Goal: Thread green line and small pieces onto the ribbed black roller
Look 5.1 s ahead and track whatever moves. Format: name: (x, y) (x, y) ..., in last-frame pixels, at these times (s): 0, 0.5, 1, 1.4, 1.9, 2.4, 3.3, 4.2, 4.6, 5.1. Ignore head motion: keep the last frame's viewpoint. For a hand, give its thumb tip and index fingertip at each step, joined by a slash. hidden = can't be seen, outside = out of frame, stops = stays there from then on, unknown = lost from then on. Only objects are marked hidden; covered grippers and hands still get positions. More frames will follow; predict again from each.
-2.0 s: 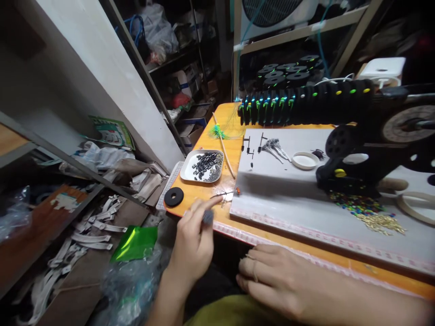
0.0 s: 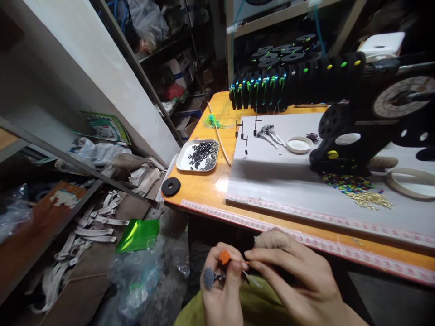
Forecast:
bunch of gray stopper beads on wires: (209, 278) (203, 291) (202, 291) (210, 287) (186, 268) (206, 195) (226, 236) (219, 257) (225, 256) (190, 253)
bunch of orange stopper beads on wires: (225, 258) (221, 270) (220, 269) (227, 266) (195, 251) (212, 186) stops
thin green fishing line: (245, 260) (247, 267) (247, 266) (245, 265) (250, 251) (256, 237) (243, 236) (247, 254) (246, 256) (249, 246)
left hand: (233, 256)/(240, 266) (229, 260)/(236, 270) (228, 262)/(235, 272) (233, 258)/(239, 270) (204, 247)/(210, 259) (205, 190)/(212, 188) (230, 235)/(241, 246) (222, 250)/(229, 263) (228, 251)/(233, 265) (201, 242)/(208, 256)
right hand: (261, 259)/(250, 258) (268, 265)/(252, 266) (268, 266)/(251, 266) (263, 268)/(246, 265) (272, 255)/(263, 256) (269, 235)/(271, 246) (253, 233)/(246, 239) (260, 251)/(252, 254) (259, 253)/(249, 255) (260, 247)/(253, 251)

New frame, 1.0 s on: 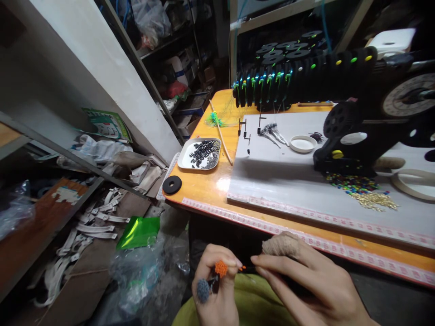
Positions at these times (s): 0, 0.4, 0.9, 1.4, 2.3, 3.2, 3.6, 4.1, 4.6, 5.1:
bunch of gray stopper beads on wires: (203, 290) (211, 286) (187, 267) (208, 194) (227, 235) (221, 256) (226, 255) (191, 252) (208, 147) (194, 144)
bunch of orange stopper beads on wires: (221, 268) (229, 265) (196, 250) (213, 185) stops
thin green fishing line: (249, 265) (246, 264) (252, 250) (258, 237) (245, 235) (248, 254) (248, 255) (251, 246) (253, 236) (258, 237)
left hand: (230, 261)/(236, 271) (235, 258)/(240, 269) (206, 245)/(211, 258) (206, 189)/(213, 187) (232, 234)/(242, 245) (223, 249)/(230, 263) (230, 250)/(234, 264) (202, 241)/(209, 255) (209, 153)/(208, 155) (205, 152)/(201, 154)
right hand: (270, 266)/(253, 265) (265, 268)/(248, 265) (274, 255)/(265, 256) (272, 235)/(274, 246) (255, 232)/(248, 239) (262, 250)/(254, 254) (261, 253)/(251, 255) (262, 247)/(255, 251) (271, 237)/(267, 243) (270, 238)/(269, 245)

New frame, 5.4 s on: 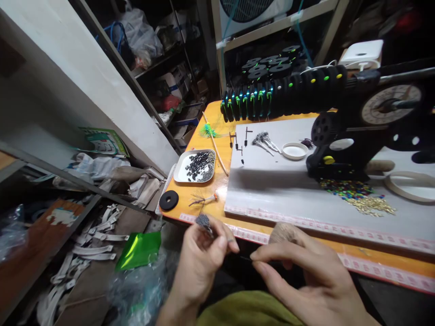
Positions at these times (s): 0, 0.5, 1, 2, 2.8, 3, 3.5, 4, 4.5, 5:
bunch of gray stopper beads on wires: (203, 223) (209, 247) (211, 247) (214, 266) (213, 262) (213, 261) (212, 259) (229, 259) (221, 274) (224, 274)
small black tube piece: hidden hidden hidden (245, 267) (253, 232) (255, 223) (260, 204) (256, 201) (263, 200) (263, 200)
thin green fishing line: (247, 258) (251, 278) (254, 278) (248, 267) hidden hidden hidden (238, 263) (243, 275) (245, 276)
left hand: (228, 230)/(220, 239) (237, 264)/(234, 277) (240, 264)/(238, 276) (246, 266)/(241, 260) unknown
right hand: (261, 258)/(257, 263) (255, 280)/(259, 289) (258, 279)/(262, 289) (253, 262)/(251, 272) (272, 223)/(251, 221) (260, 299)/(226, 278) (257, 274)/(245, 279) (243, 263)/(236, 270) (255, 270)/(244, 275) (257, 274)/(246, 280)

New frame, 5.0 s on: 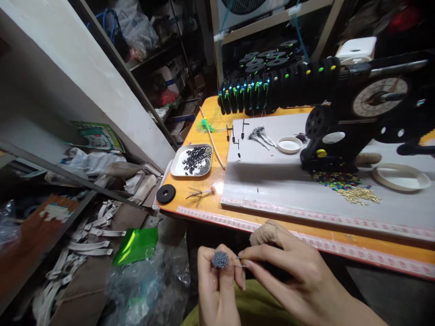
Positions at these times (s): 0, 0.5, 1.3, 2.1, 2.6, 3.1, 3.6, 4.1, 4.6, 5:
bunch of gray stopper beads on wires: (220, 260) (216, 258) (206, 197) (215, 241) (220, 256) (217, 266) (222, 264) (204, 248) (179, 217) (184, 203)
bunch of orange stopper beads on wires: (206, 192) (206, 192) (211, 187) (234, 235) (230, 244) (231, 257) (235, 256) (213, 242) (186, 205) (212, 205)
small black tube piece: (258, 190) (254, 191) (264, 192) (265, 186) (259, 191) (270, 190) (270, 189) (265, 193) (261, 191) (265, 192)
thin green fishing line: (240, 261) (236, 259) hidden hidden hidden (245, 258) (248, 259) (248, 250) (248, 242) (238, 241)
left hand: (221, 255)/(228, 272) (221, 254)/(227, 261) (205, 197)/(210, 185) (231, 233)/(236, 239) (233, 244)/(234, 246) (236, 254)/(235, 261) (238, 254)/(240, 261) (222, 247)/(227, 252) (188, 208)/(185, 205) (188, 205)/(185, 193)
right hand: (251, 259)/(240, 264) (245, 259)/(239, 267) (253, 250)/(249, 259) (247, 237)/(240, 236) (248, 243)/(245, 250) (258, 256)/(250, 259) (260, 258)/(249, 257) (254, 264)/(249, 270) (261, 247)/(260, 256) (252, 241)/(246, 247)

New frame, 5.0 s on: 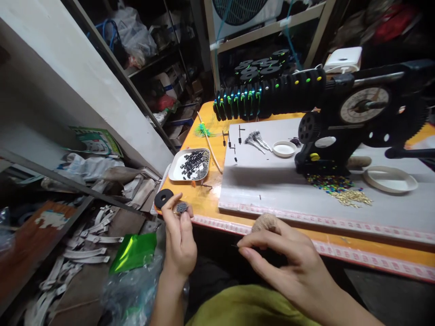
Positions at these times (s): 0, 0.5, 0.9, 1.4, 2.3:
bunch of gray stopper beads on wires: (181, 208) (227, 241) (223, 248) (216, 255) (222, 283)
thin green fishing line: (235, 246) (237, 253) (238, 258) (239, 265) hidden
left hand: (186, 210)/(183, 199) (230, 240)/(237, 252) (229, 249)/(234, 259) (222, 256)/(226, 277) (226, 278)/(233, 282)
right hand: (248, 246)/(243, 252) (242, 242)/(233, 245) (244, 248)/(239, 255) (252, 259)/(242, 261) (254, 271)/(247, 282)

